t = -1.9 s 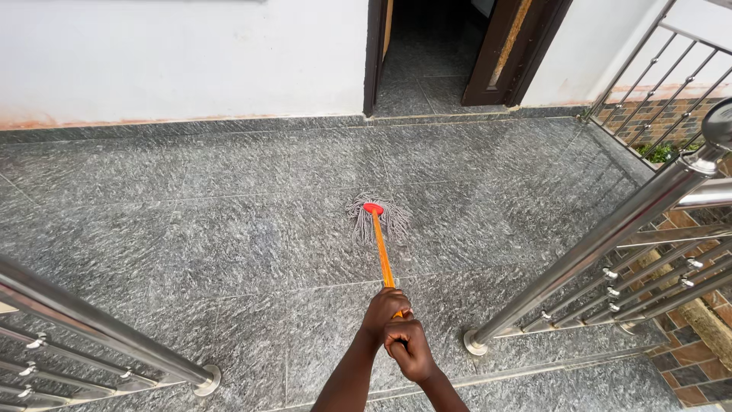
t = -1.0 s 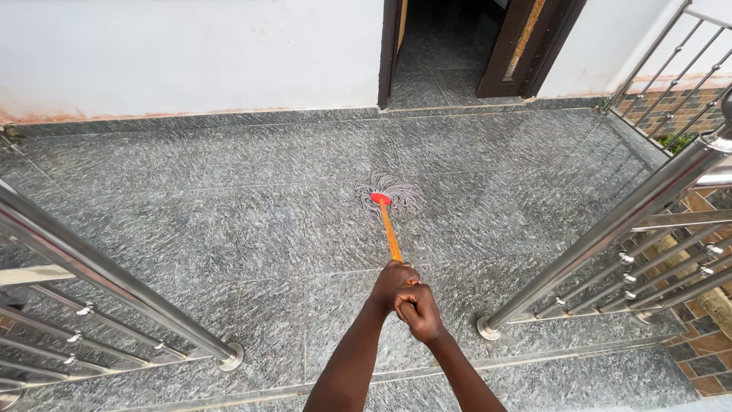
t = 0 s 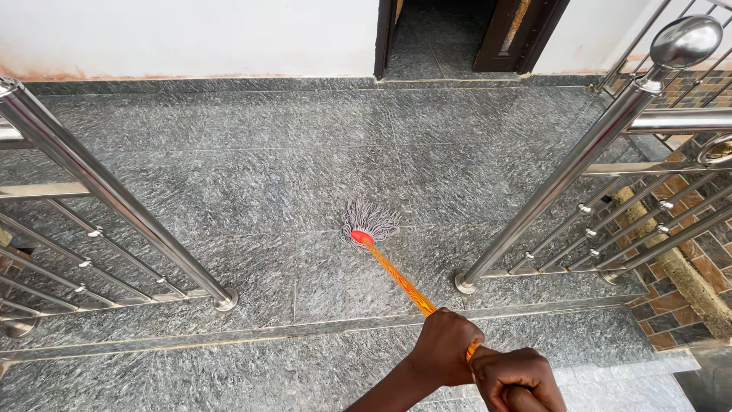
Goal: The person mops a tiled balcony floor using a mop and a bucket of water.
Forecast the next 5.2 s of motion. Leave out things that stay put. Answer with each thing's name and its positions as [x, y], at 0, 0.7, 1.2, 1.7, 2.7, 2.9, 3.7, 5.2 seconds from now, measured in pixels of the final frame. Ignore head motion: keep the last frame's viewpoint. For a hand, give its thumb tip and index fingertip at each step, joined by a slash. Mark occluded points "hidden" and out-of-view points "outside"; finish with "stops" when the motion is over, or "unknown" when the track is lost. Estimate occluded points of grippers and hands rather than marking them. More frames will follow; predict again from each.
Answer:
string mop with orange handle and red head: [400, 280] [380, 257] [357, 200] [334, 156] [329, 172] [331, 196] [352, 263] [317, 181]
left hand: [481, 362]/[458, 353] [445, 331]/[430, 328] [407, 257]/[388, 257] [367, 207]/[355, 205] [354, 233]/[346, 232] [359, 267]/[347, 264] [420, 325]/[401, 325] [363, 232]/[350, 233]
right hand: [507, 398]/[510, 405] [448, 372]/[451, 370] [399, 273]/[401, 281] [353, 210]/[354, 218] [335, 242]/[337, 248] [336, 284]/[342, 289] [417, 353]/[419, 369] [355, 248]/[354, 252]

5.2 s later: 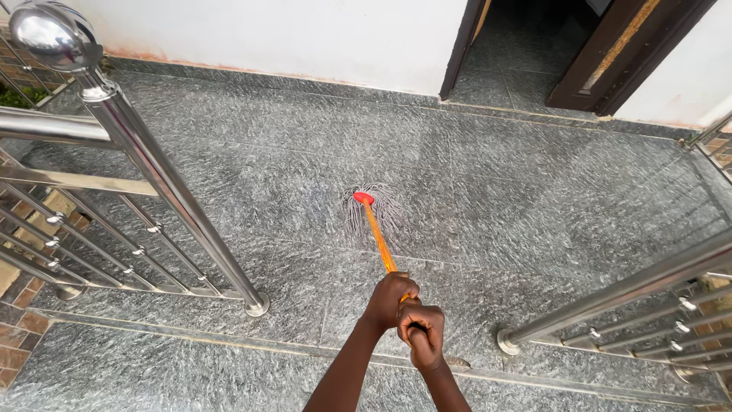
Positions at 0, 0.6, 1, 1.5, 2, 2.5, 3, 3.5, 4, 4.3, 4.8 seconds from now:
string mop with orange handle and red head: [380, 240] [355, 183] [352, 182] [366, 223] [387, 300] [409, 345] [398, 324] [359, 234] [324, 176] [315, 169] [309, 198]
left hand: [419, 304]/[404, 301] [382, 243]/[373, 240] [378, 245]/[367, 242] [395, 291]/[384, 289] [434, 387]/[417, 384] outside [470, 410]/outside [409, 296]/[397, 297] [366, 229]/[359, 231] [352, 222]/[345, 221] [340, 265]/[328, 262]
right hand: [412, 333]/[410, 337] [369, 249]/[369, 254] [363, 252]/[365, 258] [387, 312]/[387, 318] outside outside outside [413, 319]/[413, 327] [361, 232]/[358, 240] [342, 221]/[339, 229] [323, 278]/[322, 287]

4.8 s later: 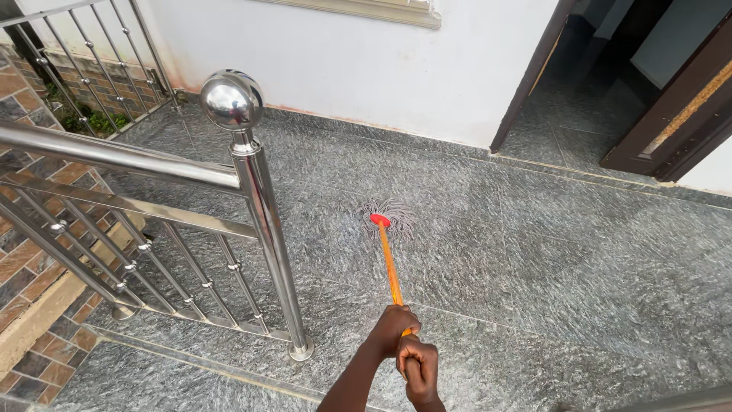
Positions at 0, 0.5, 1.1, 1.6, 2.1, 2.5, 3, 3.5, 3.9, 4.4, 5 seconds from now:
string mop with orange handle and red head: [390, 267] [417, 357] outside outside [406, 325] [368, 262] [342, 232] [340, 262] [361, 309] [404, 400] outside
left hand: [414, 340]/[402, 336] outside outside outside [473, 399]/[462, 401] [410, 321]/[401, 322] [370, 294]/[363, 292] [366, 338]/[357, 336] [392, 409]/[384, 407] outside outside
right hand: [407, 359]/[406, 369] outside outside outside outside [411, 341]/[411, 351] [360, 304]/[360, 312] [357, 362]/[358, 369] outside outside outside

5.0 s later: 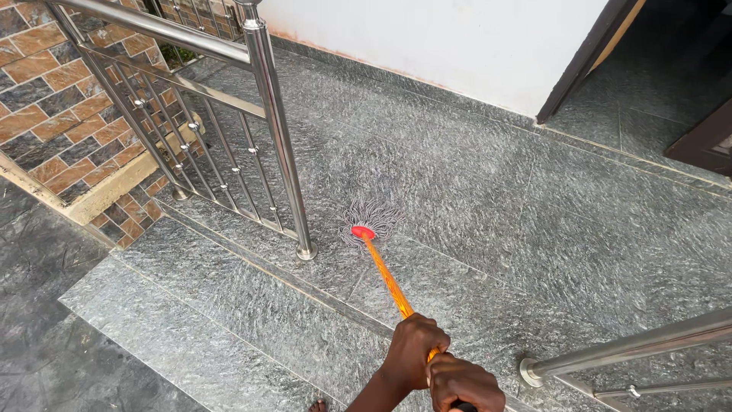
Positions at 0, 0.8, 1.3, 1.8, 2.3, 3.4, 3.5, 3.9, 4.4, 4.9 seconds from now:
string mop with orange handle and red head: [388, 279] [357, 162] [337, 120] [331, 116] [333, 166] [373, 280] [372, 277] [359, 228] [329, 159] [312, 137]
left hand: [447, 363]/[429, 356] [392, 216]/[382, 214] [357, 163]/[352, 163] [349, 160]/[348, 157] [354, 225]/[350, 226] [438, 360]/[423, 363] [436, 353]/[423, 354] [421, 286]/[413, 289] [373, 206]/[369, 206] [345, 178]/[343, 178]
right hand: [436, 399]/[454, 408] [387, 223]/[386, 228] [344, 161]/[343, 166] [332, 153]/[332, 160] [338, 242]/[340, 244] [428, 393]/[442, 395] [435, 393]/[447, 394] [435, 318]/[436, 319] [371, 216]/[371, 222] [334, 179]/[334, 185]

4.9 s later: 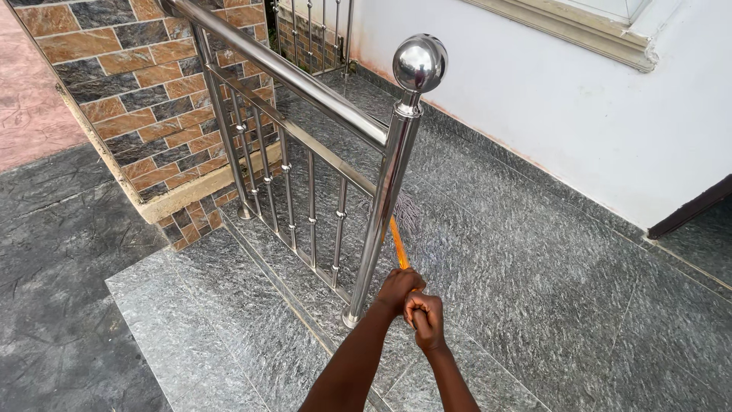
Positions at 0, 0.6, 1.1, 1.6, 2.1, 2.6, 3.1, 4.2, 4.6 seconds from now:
string mop with orange handle and red head: [398, 243] [407, 278] [450, 406] outside outside [433, 377] [398, 296] [460, 378] outside
left hand: [420, 295]/[417, 293] [435, 347]/[435, 345] outside outside outside outside [442, 360]/[439, 360] outside outside
right hand: [415, 310]/[413, 319] [442, 377]/[439, 387] outside outside outside outside [457, 396]/[457, 407] outside outside

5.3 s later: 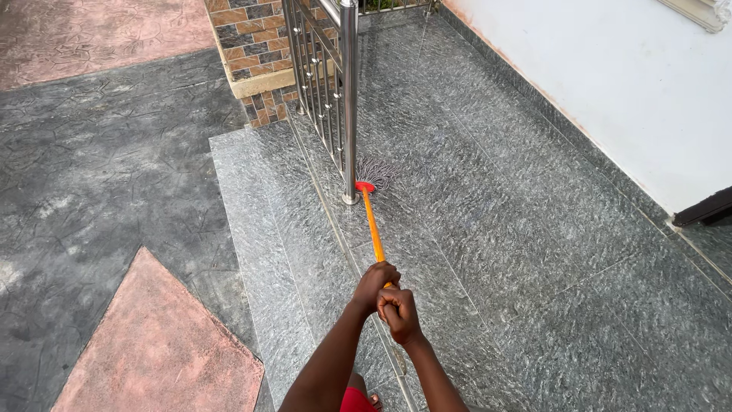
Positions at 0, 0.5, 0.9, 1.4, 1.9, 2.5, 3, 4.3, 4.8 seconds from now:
string mop with orange handle and red head: [373, 228] [375, 194] [379, 154] [379, 107] [373, 91] [374, 100] [389, 121] [411, 135] [391, 101]
left hand: [397, 290]/[391, 288] [408, 250]/[405, 248] [409, 206]/[406, 205] [406, 153]/[402, 152] [396, 136]/[394, 135] [398, 144]/[394, 144] [413, 168]/[407, 167] [443, 178]/[437, 178] [422, 140]/[415, 139]
right hand: [386, 305]/[388, 315] [405, 260]/[407, 268] [407, 211]/[408, 218] [405, 155]/[406, 160] [396, 130]/[397, 135] [394, 141]/[396, 147] [407, 171]/[411, 177] [442, 176]/[447, 183] [418, 141]/[423, 145]

